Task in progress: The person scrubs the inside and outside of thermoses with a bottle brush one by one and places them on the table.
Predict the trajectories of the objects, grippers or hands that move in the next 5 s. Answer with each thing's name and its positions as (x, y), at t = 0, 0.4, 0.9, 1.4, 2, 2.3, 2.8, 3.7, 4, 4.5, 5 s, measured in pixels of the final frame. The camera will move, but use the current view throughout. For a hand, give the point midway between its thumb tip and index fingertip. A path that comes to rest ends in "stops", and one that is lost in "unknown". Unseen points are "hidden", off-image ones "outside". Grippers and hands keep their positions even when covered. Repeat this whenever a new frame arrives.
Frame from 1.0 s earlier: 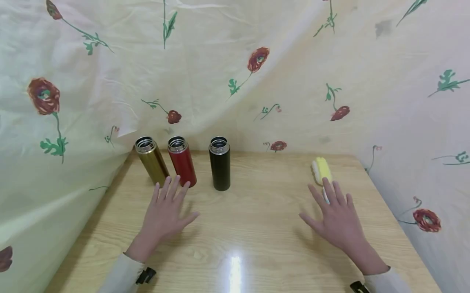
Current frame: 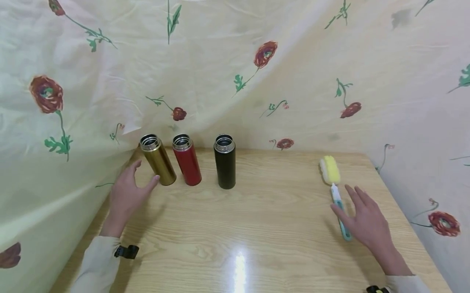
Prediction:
gold thermos: (158, 160) (158, 160) (158, 160) (158, 160) (158, 160) (158, 160) (158, 159) (153, 163) (151, 168) (159, 177) (182, 191)
bottle brush with yellow sponge and blue handle: (337, 198) (337, 198) (337, 198) (336, 197) (332, 198) (333, 197) (341, 186) (354, 187) (359, 185) (357, 178) (355, 175)
left hand: (157, 168) (154, 161) (158, 156) (161, 157) (164, 157) (164, 157) (164, 157) (160, 159) (160, 164) (167, 175) (190, 190)
right hand: (348, 196) (354, 196) (354, 206) (350, 215) (354, 217) (358, 215) (374, 198) (397, 190) (401, 183) (402, 174) (402, 163)

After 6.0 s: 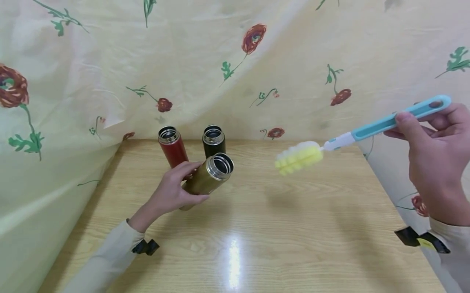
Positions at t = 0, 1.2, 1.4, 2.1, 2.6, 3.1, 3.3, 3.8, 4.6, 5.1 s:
gold thermos: (206, 181) (217, 184) (218, 184) (220, 185) (222, 186) (222, 188) stops
bottle brush with yellow sponge and blue handle: (356, 136) (315, 124) (311, 124) (307, 129) (303, 134) (301, 137) (298, 138) (294, 140) (289, 147) (287, 149)
left hand: (214, 181) (228, 183) (229, 183) (232, 183) (233, 186) (233, 187) stops
right hand: (417, 112) (366, 99) (361, 101) (353, 102) (346, 107) (344, 111) (341, 114) (336, 116) (329, 125) (328, 129)

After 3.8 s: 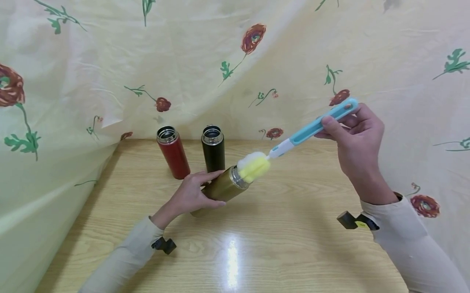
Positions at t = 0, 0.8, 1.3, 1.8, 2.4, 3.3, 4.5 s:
bottle brush with yellow sponge and blue handle: (294, 141) (288, 147) (286, 150) (285, 152) (279, 155) (275, 157) (249, 175)
right hand: (336, 116) (329, 125) (328, 130) (324, 132) (318, 136) (311, 140) (283, 160)

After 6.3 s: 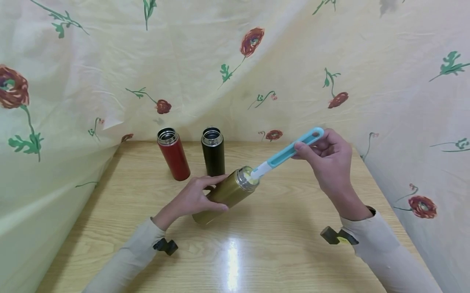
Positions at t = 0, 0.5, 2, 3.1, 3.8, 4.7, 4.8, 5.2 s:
bottle brush with yellow sponge and blue handle: (270, 163) (272, 163) (260, 172) (261, 171) (271, 164) (254, 176) stops
right hand: (309, 143) (311, 143) (292, 154) (295, 153) (309, 144) (286, 160) stops

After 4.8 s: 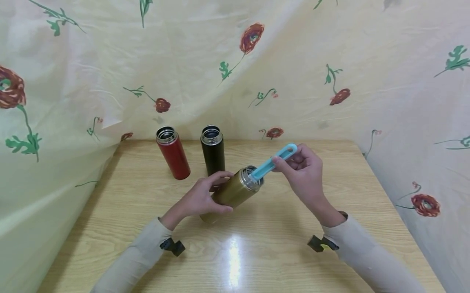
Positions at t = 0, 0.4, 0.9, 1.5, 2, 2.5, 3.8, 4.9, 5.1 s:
gold thermos: (233, 194) (232, 193) (232, 193) (232, 194) (229, 195) (229, 193) (227, 190) stops
bottle brush with yellow sponge and blue handle: (254, 175) (257, 173) (263, 170) (276, 163) (277, 162) (272, 165) (268, 165) (278, 163) (278, 162)
right hand: (286, 158) (288, 157) (299, 151) (316, 143) (319, 142) (308, 147) (304, 150) (318, 147) (318, 145)

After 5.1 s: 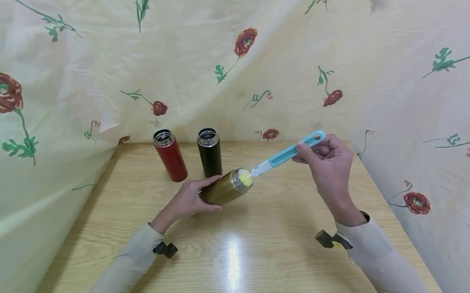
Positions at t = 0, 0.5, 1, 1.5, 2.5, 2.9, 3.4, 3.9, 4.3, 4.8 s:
gold thermos: (220, 190) (219, 192) (225, 191) (224, 192) (216, 199) (217, 191) (217, 191) (224, 192) (227, 194) (223, 196)
bottle brush with yellow sponge and blue handle: (272, 162) (266, 163) (250, 175) (257, 171) (271, 164) (274, 161) (268, 162) (253, 174) (248, 178) (250, 178)
right hand: (309, 145) (302, 146) (284, 158) (290, 154) (310, 147) (312, 144) (304, 147) (288, 157) (280, 163) (283, 163)

